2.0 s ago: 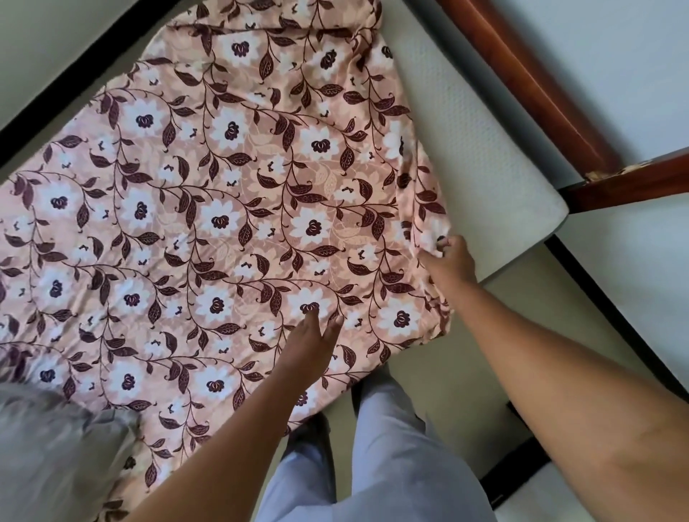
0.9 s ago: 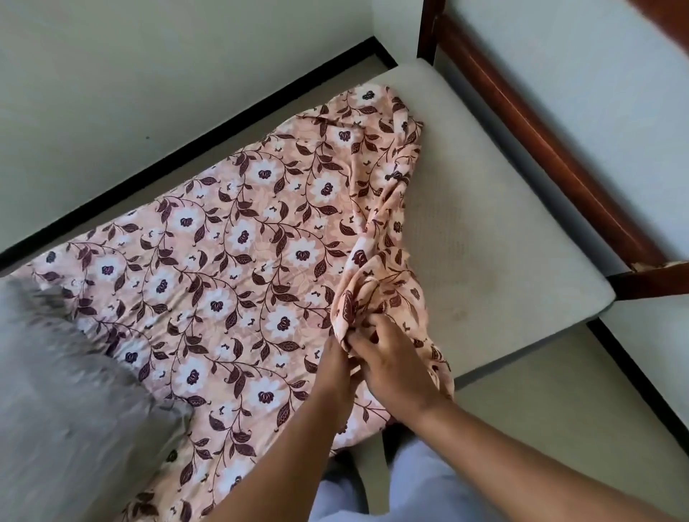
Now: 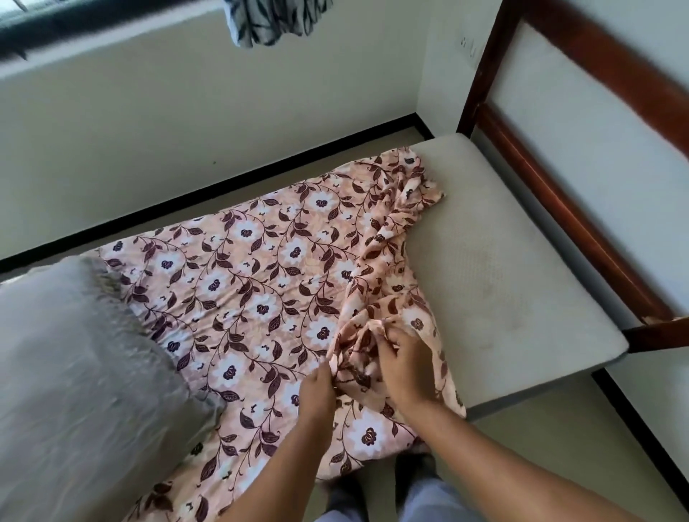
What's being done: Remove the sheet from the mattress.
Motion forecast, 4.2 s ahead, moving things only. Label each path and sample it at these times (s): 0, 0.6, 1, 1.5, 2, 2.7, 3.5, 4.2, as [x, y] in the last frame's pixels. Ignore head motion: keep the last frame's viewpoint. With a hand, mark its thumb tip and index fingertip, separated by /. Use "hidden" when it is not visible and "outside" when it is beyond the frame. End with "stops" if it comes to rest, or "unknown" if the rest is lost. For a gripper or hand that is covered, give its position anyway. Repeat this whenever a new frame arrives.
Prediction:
pink floral bed sheet: [296, 312] [250, 333] [244, 327] [241, 328] [247, 286] [169, 310] [116, 340] [217, 288]
large beige pillow: [86, 393] [86, 393] [86, 393] [86, 393] [86, 393] [86, 393] [86, 393] [97, 372]
left hand: [327, 363]/[343, 378] [250, 384]/[259, 388] [263, 370]/[279, 394] [234, 361]/[225, 371] [249, 359]/[252, 366] [141, 410]/[125, 432] [93, 482]/[106, 468] outside
right hand: [371, 333]/[367, 341] [254, 409]/[243, 376] [290, 314]/[298, 327] [216, 293]/[218, 290] [238, 327]/[228, 332] [122, 334]/[134, 334] [108, 379]/[124, 368] [18, 463]/[51, 422]

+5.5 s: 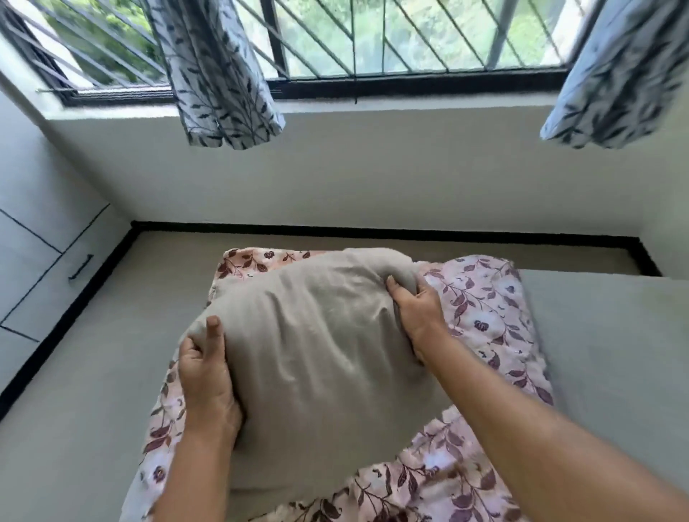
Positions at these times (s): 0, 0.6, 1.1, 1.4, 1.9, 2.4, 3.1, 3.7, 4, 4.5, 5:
large beige pillow: [318, 371] outside outside [600, 354] stops
beige striped pillow: [202, 460] [202, 460] [202, 460] [202, 460] [202, 460] [202, 460] [264, 368] [283, 367] [317, 340] [630, 290] outside
left hand: [212, 316]/[216, 332] outside outside outside [562, 447]/[537, 430] [327, 454]/[312, 479] [280, 437]/[288, 441] [250, 456]/[272, 464] [316, 414]/[338, 425] [570, 359]/[571, 361] outside
right hand: [387, 280]/[386, 278] outside outside outside [603, 444]/[603, 429] [365, 447]/[366, 416] [306, 426]/[336, 411] [310, 390]/[310, 359] [356, 367]/[345, 334] outside outside

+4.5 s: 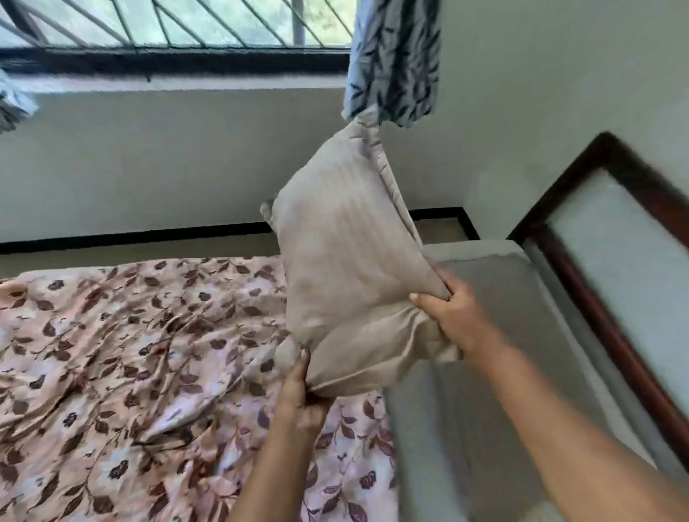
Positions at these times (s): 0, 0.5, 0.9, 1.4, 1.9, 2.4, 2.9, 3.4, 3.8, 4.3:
pink floral bed sheet: [172, 387] [172, 387] [172, 387] [171, 412] [114, 436] [22, 450] [9, 481] [64, 496] [78, 475] outside
beige striped pillow: [355, 269] [519, 342] [423, 421] [423, 421] [423, 421] [423, 421] [423, 421] [423, 421] hidden hidden
left hand: [311, 350]/[324, 349] [510, 452]/[508, 441] [405, 484]/[400, 489] outside outside outside outside outside outside outside
right hand: [413, 300]/[413, 266] [571, 428]/[590, 419] [461, 438]/[468, 409] outside [187, 521]/[220, 486] outside outside outside outside outside

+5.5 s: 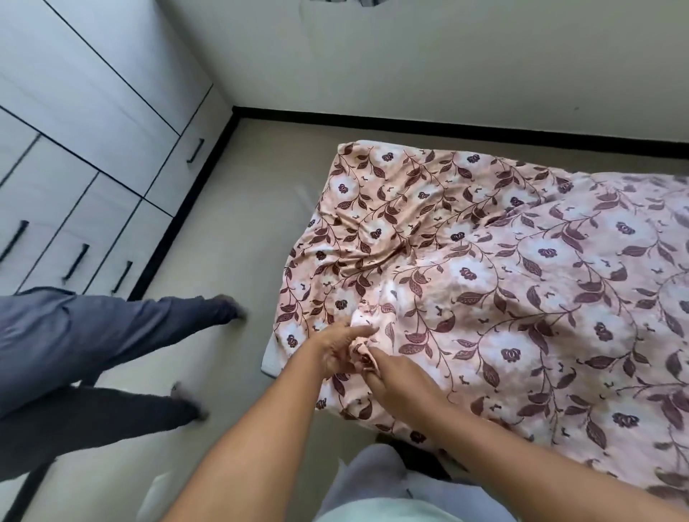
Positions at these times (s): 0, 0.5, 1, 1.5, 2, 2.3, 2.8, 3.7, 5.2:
pink floral bed sheet: [479, 296] [434, 291] [387, 281] [392, 281] [428, 286] [430, 281] [433, 279] [425, 259] [420, 247]
left hand: [379, 338]/[371, 338] [314, 327]/[310, 335] [252, 356]/[253, 351] [244, 351]/[243, 358] [348, 299]/[338, 282] [379, 338]/[384, 332] [384, 285]/[376, 285] [393, 244]/[392, 251] [316, 166]/[320, 166]
right hand: [361, 368]/[362, 359] [331, 406]/[313, 359] [309, 359]/[308, 333] [369, 391]/[378, 375] [405, 331]/[411, 302] [417, 315]/[408, 294] [406, 312]/[412, 310] [404, 269]/[394, 263] [388, 269]/[400, 249]

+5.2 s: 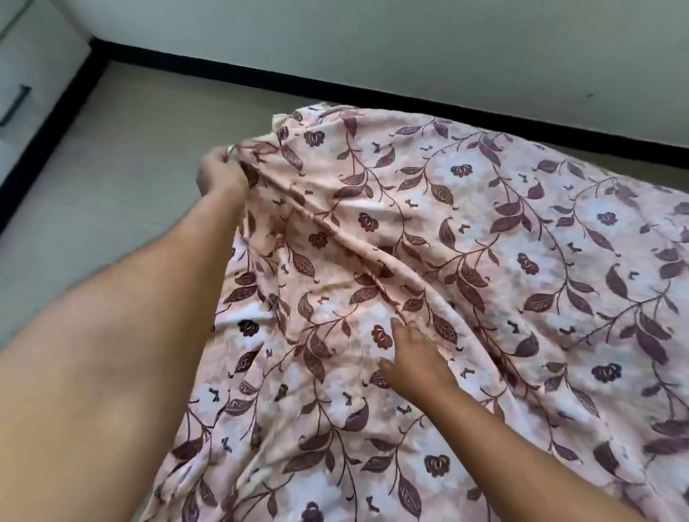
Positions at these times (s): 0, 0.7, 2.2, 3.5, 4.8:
pink floral bed sheet: [431, 312] [377, 310] [377, 310] [537, 520] outside
left hand: [231, 153]/[239, 153] [234, 367]/[205, 369] outside/[252, 518] outside outside
right hand: [380, 359]/[396, 315] [345, 386]/[341, 322] outside outside outside

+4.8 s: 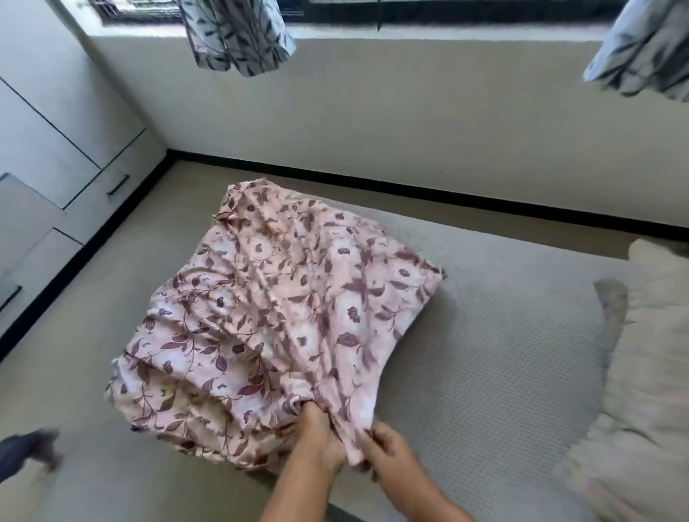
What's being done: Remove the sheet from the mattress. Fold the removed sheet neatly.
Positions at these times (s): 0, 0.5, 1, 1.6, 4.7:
pink floral bed sheet: [274, 328] [274, 339] [291, 340] [486, 316] [369, 319]
left hand: [324, 401]/[345, 389] [326, 425]/[340, 432] [258, 412]/[272, 420] [429, 176]/[434, 171] [207, 225]/[194, 225]
right hand: [356, 439]/[357, 451] [372, 361]/[357, 370] [491, 288]/[463, 283] outside [603, 304]/[560, 301]

